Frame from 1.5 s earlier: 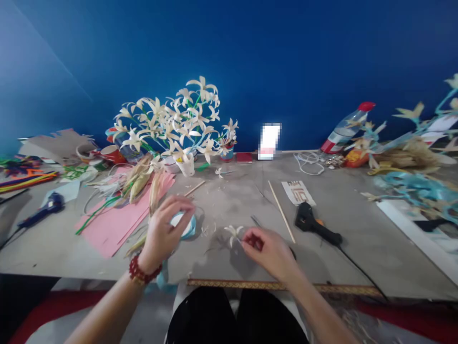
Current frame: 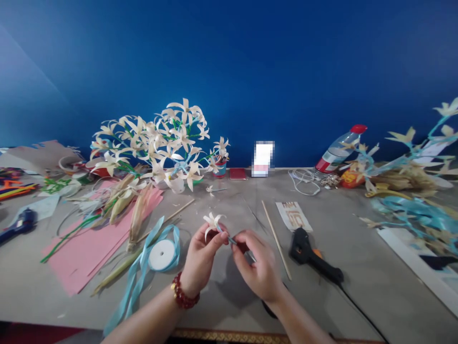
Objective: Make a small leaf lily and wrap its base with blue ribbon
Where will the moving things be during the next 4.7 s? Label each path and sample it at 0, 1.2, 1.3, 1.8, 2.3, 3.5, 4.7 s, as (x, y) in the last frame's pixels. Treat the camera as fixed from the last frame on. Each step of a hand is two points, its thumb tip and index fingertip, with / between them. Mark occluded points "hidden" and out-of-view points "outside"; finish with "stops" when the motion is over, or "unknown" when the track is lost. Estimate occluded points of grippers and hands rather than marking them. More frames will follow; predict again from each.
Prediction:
small pale lily with blue-wrapped stem: (216, 226) (216, 239) (217, 238) (215, 234) (213, 227) (208, 218) (214, 228)
black hot glue gun: (311, 254) (311, 254) (311, 254) (311, 254) (311, 256) (260, 238) (261, 250)
left hand: (227, 232)/(225, 233) (227, 243)/(226, 242) (227, 243)/(226, 242) (226, 241)/(224, 239) (223, 234)/(223, 231) (214, 223)/(212, 226) (220, 229)/(221, 231)
right hand: (235, 245)/(233, 249) (236, 249)/(236, 254) (235, 250)/(235, 254) (236, 249)/(235, 252) (314, 264)/(315, 246) (249, 246)/(248, 252) (253, 255)/(255, 260)

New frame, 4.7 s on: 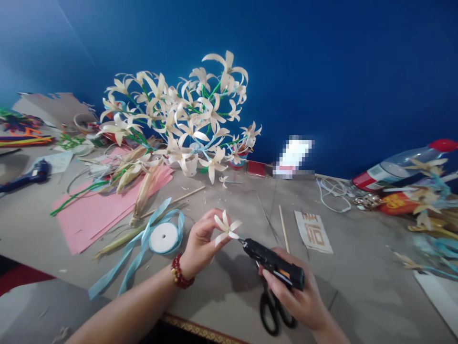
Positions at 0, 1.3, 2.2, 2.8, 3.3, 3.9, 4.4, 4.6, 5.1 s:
small pale lily with blue-wrapped stem: (227, 229) (227, 229) (222, 224) (219, 217) stops
left hand: (234, 233)/(234, 235) (234, 234)/(232, 235) (229, 228)/(228, 231) (226, 224)/(222, 225) stops

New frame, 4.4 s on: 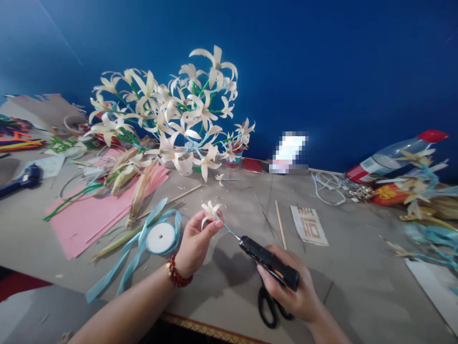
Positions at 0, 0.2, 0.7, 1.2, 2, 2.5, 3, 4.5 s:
black hot glue gun: (269, 261) (268, 262) (269, 263) (269, 263) (267, 261) (279, 234) (326, 248) (325, 242)
thin wooden stick: (283, 233) (283, 233) (283, 233) (283, 233) (283, 233) (283, 233) (283, 233) (258, 244)
right hand: (261, 265)/(264, 268) (261, 266)/(264, 270) (261, 267)/(263, 270) (262, 266)/(264, 270) (262, 265)/(263, 265) (274, 241)/(276, 233) (323, 253)/(323, 238) (272, 250)/(260, 242)

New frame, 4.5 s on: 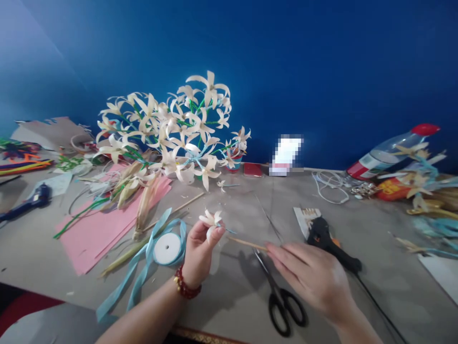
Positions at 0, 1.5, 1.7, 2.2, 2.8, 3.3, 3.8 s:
thin wooden stick: (263, 248) (266, 249) (266, 248) (263, 248) (264, 247) (269, 245) (277, 227)
right hand: (278, 254)/(266, 247) (277, 252)/(267, 247) (278, 252)/(268, 248) (274, 252)/(265, 250) (276, 253)/(266, 250) (277, 249)/(268, 247) (284, 234)/(279, 230)

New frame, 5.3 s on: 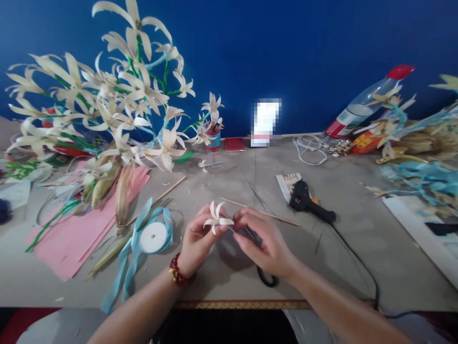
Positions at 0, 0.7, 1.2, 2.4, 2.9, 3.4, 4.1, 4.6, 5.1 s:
small pale lily with blue-wrapped stem: (218, 221) (209, 206) (205, 201) (220, 211) (223, 213) (223, 218) stops
left hand: (226, 225)/(228, 226) (214, 212)/(212, 214) (211, 209)/(209, 211) (226, 218)/(225, 218) (228, 221)/(227, 221) (231, 223)/(229, 228) stops
right hand: (239, 233)/(236, 235) (253, 214)/(250, 222) (248, 215)/(242, 213) (231, 231)/(234, 230) (233, 231)/(236, 234) (235, 231)/(239, 237) (238, 221)/(245, 231) (235, 227)/(237, 232) (234, 230)/(240, 235)

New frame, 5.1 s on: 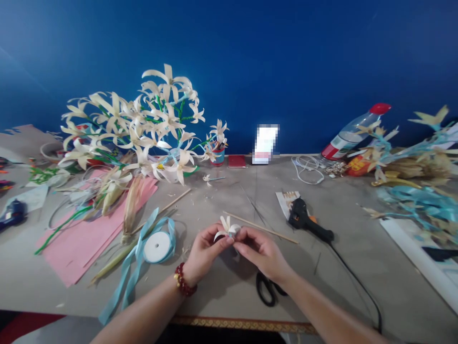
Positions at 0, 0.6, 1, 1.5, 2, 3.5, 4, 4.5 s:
small pale lily with blue-wrapped stem: (228, 230) (220, 216) (215, 198) (227, 179) (223, 184) (216, 188) stops
left hand: (233, 238)/(232, 238) (224, 220)/(222, 223) (220, 203)/(214, 208) (224, 184)/(221, 180) (223, 189)/(220, 184) (259, 319)/(257, 316) (215, 318)/(221, 259) (232, 332)/(245, 278)
right hand: (235, 242)/(240, 248) (240, 229)/(240, 236) (240, 232)/(239, 238) (241, 229)/(241, 236) (244, 226)/(244, 232) (231, 284)/(204, 263) unknown

